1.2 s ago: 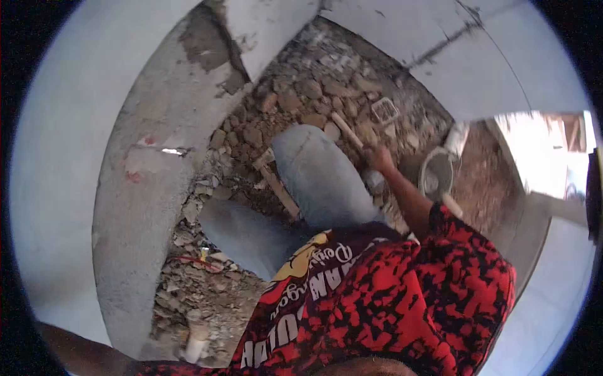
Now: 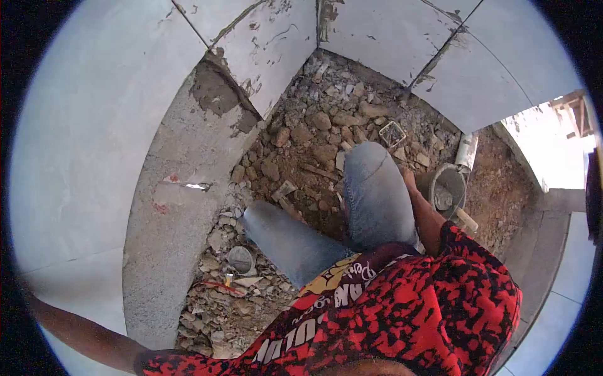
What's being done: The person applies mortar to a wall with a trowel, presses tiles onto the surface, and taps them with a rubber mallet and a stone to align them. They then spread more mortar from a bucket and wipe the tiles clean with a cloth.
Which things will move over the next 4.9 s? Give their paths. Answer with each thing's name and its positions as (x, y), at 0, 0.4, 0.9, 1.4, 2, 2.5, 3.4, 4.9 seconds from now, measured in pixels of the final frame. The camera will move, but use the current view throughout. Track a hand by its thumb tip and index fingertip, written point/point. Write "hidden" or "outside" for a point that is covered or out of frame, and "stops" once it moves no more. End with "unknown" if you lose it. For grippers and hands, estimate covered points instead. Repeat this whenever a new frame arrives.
rubber mallet with wooden handle: hidden hidden (383, 173) (375, 167) hidden hidden hidden (389, 201)
right hand: (390, 175)/(389, 173) (391, 172)/(393, 166) (378, 175)/(381, 172) (373, 178)/(375, 173) (375, 181)/(377, 183) (368, 153)/(370, 148) (277, 2)/outside unknown

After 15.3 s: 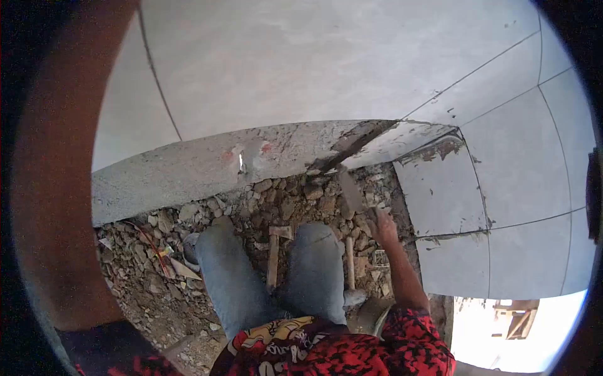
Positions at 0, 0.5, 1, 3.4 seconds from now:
metal trowel with wooden handle: hidden (366, 176) (392, 171) (399, 328)

